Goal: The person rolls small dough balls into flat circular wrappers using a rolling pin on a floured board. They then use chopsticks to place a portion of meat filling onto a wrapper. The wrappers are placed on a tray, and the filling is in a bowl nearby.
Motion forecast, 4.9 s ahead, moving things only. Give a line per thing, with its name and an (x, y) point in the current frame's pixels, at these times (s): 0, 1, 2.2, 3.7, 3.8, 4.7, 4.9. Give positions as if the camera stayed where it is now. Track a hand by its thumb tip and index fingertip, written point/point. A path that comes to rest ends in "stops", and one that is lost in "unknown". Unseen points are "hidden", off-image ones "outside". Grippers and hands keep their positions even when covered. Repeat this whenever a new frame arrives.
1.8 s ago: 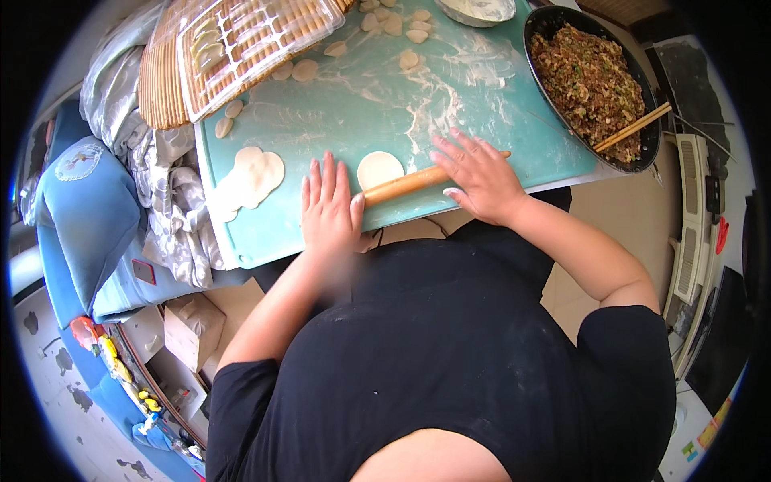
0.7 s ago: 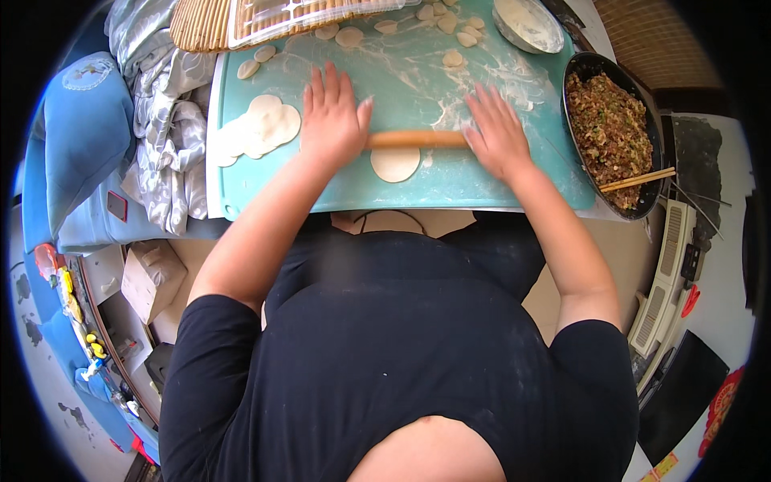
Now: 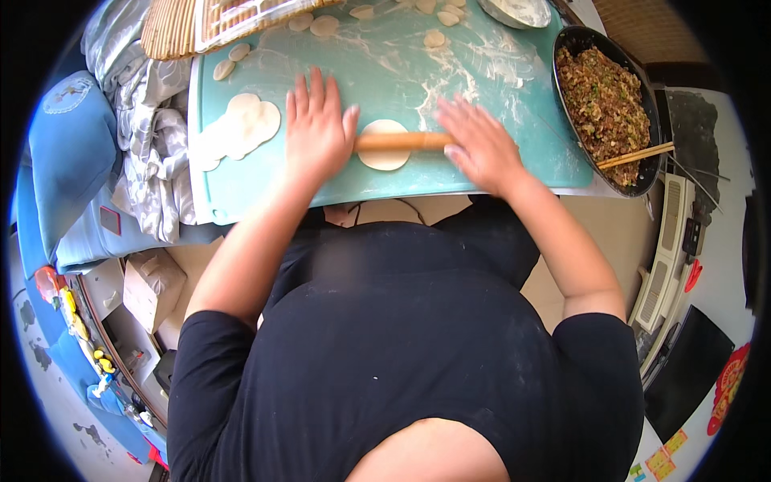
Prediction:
wooden rolling pin: (401, 142) (406, 175) (407, 179) (419, 154) (417, 152) (423, 143) (427, 142)
round dough wrapper: (384, 145) (388, 144) (257, 118) stops
left hand: (350, 108)/(331, 78) (374, 139)/(366, 123) (366, 61)/(348, 27) (358, 144)/(354, 111) (357, 144)/(354, 112) (374, 131)/(363, 94) (376, 128)/(367, 92)
right hand: (452, 150)/(439, 114) (457, 182)/(457, 162) (469, 156)/(478, 157) (448, 146)/(447, 111) (447, 151)/(444, 115) (460, 143)/(459, 110) (468, 147)/(469, 115)

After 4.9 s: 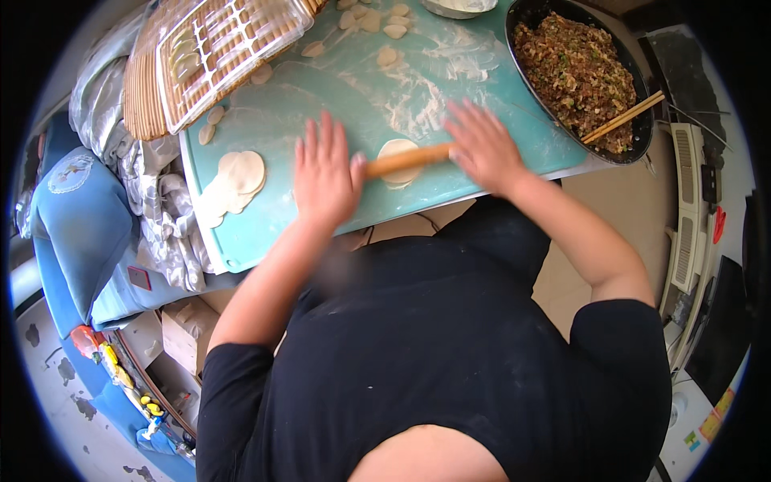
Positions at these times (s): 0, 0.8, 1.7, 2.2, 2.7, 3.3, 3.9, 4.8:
wooden rolling pin: (407, 159) (411, 164) (409, 185) (406, 170) (397, 155) (418, 115) (401, 108) (414, 111)
round dough wrapper: (400, 161) (400, 161) (400, 161) (400, 161) (400, 161) (398, 172) (368, 172) (311, 267)
left hand: (355, 158)/(338, 125) (359, 155)/(334, 122) (363, 184)/(340, 150) (349, 166)/(328, 134) (339, 138)/(323, 111) (388, 160)/(379, 143) (356, 170)/(351, 159) (271, 252)/(302, 212)
right hand: (450, 154)/(444, 121) (460, 168)/(452, 131) (462, 193)/(451, 153) (451, 177)/(440, 137) (442, 166)/(437, 125) (476, 144)/(484, 125) (478, 131)/(479, 123) (611, 123)/(601, 122)

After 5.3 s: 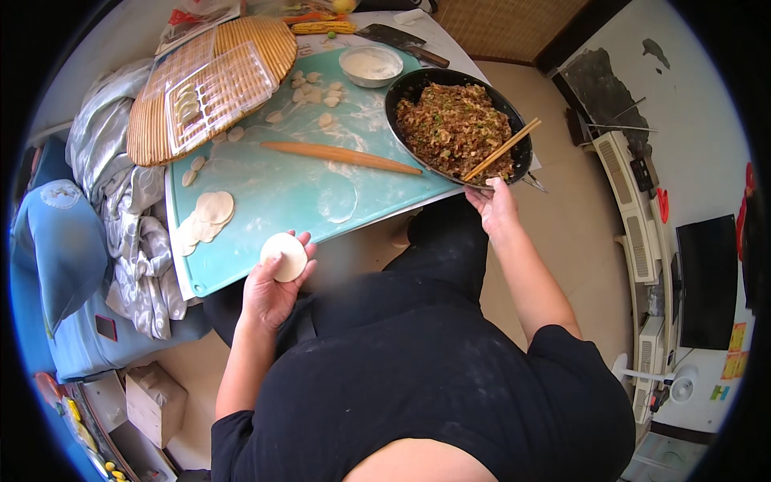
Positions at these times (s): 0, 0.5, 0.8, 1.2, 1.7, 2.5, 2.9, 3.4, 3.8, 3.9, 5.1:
round dough wrapper: (283, 257) (324, 232) (340, 223) (376, 204) (401, 207) (404, 210) (404, 197) (414, 156) (422, 148) (421, 152) (429, 205)
pair of wooden chopsticks: (502, 149) (502, 149) (499, 150) (523, 149) (521, 152) (522, 164) (523, 165) (522, 153) (481, 208) (484, 207) (536, 173)
left hand: (278, 250)/(290, 233) (319, 223)/(325, 217) (332, 215)/(340, 208) (378, 198)/(380, 192) (400, 194)/(407, 195) (401, 195)/(410, 199) (401, 184)/(408, 183) (399, 139)/(416, 142) (391, 130)/(428, 131) (388, 134)/(425, 135) (407, 181)/(437, 191)
right hand: (493, 175)/(482, 177) (537, 125)/(543, 140) (526, 110)/(524, 116) (506, 141)/(507, 154) (513, 152)/(506, 147) (518, 156)/(504, 160) (527, 156)/(511, 162) (536, 151)/(519, 151) (480, 220)/(482, 203) (485, 218)/(486, 203) (543, 168)/(528, 170)

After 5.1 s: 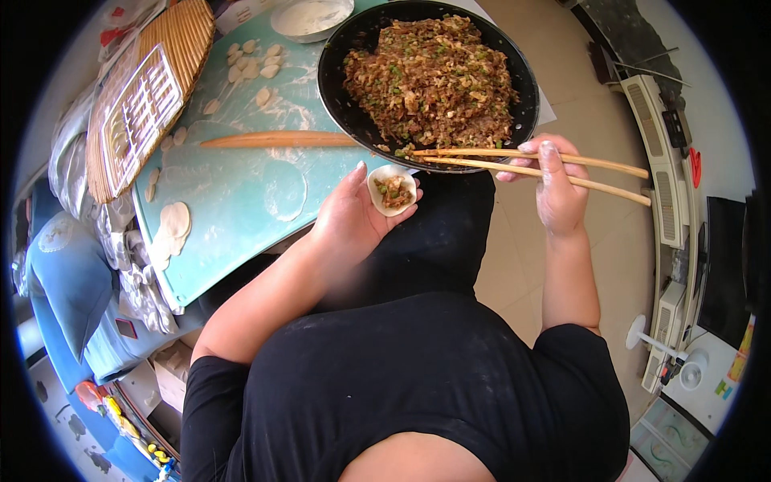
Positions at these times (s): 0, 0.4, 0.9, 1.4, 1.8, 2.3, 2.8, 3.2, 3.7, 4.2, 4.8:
round dough wrapper: (392, 190) (371, 182) (352, 188) (341, 197) (332, 202) (344, 190) (361, 192) (358, 188) (347, 180) stops
pair of wooden chopsticks: (532, 163) (467, 247) (484, 233) (469, 161) (469, 173) (471, 147) (482, 141) (478, 136) (473, 119) (468, 127) (475, 135)
left hand: (360, 163)/(404, 168) (335, 160)/(385, 157) (319, 167)/(362, 162) (308, 173)/(352, 168) (321, 197)/(346, 174) (308, 172)/(359, 157) (324, 166)/(379, 164) (317, 160)/(376, 159) (299, 150)/(365, 146) (294, 147)/(364, 143) (323, 157)/(357, 147)
right hand: (549, 146)/(526, 146) (476, 269)/(473, 249) (499, 244)/(484, 229) (555, 139)/(517, 139) (545, 148)/(511, 148) (547, 113)/(520, 120) (543, 93)/(518, 111) (533, 90)/(508, 107) (537, 86)/(516, 97) (538, 98)/(513, 108) (551, 109)/(525, 117)

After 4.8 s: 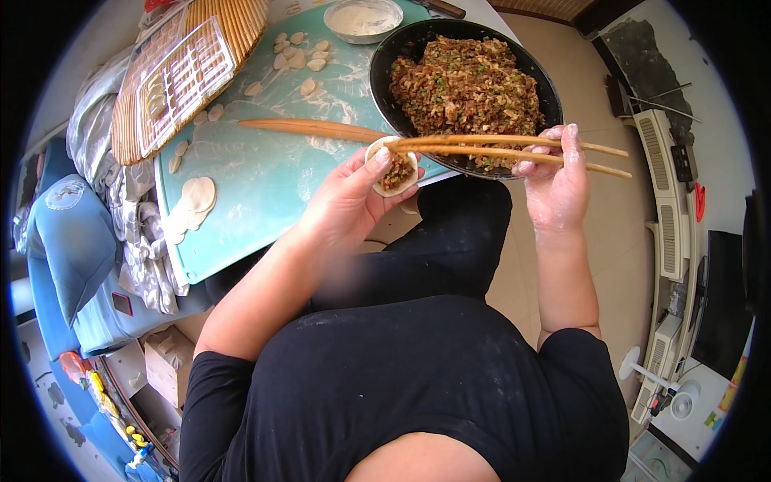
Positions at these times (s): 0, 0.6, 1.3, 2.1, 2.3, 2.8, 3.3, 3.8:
round dough wrapper: (392, 166) (373, 162) (377, 152) (407, 153) (404, 158) (400, 164) (392, 164) (362, 170)
pair of wooden chopsticks: (511, 146) (530, 196) (517, 146) (521, 145) (518, 137) (511, 133) (495, 131) (536, 150)
left hand: (378, 144)/(404, 143) (329, 137)/(389, 140) (329, 121)/(395, 126) (362, 118)/(423, 126) (359, 121)/(421, 133) (356, 126)/(417, 137) (348, 130)/(408, 137) (325, 144)/(375, 148)
right hand: (577, 129)/(555, 134) (540, 194)/(533, 185) (584, 132)/(558, 133) (579, 118)/(555, 128) (574, 107)/(552, 118) (564, 97)/(545, 112) (548, 102)/(530, 113) (539, 129)/(531, 135)

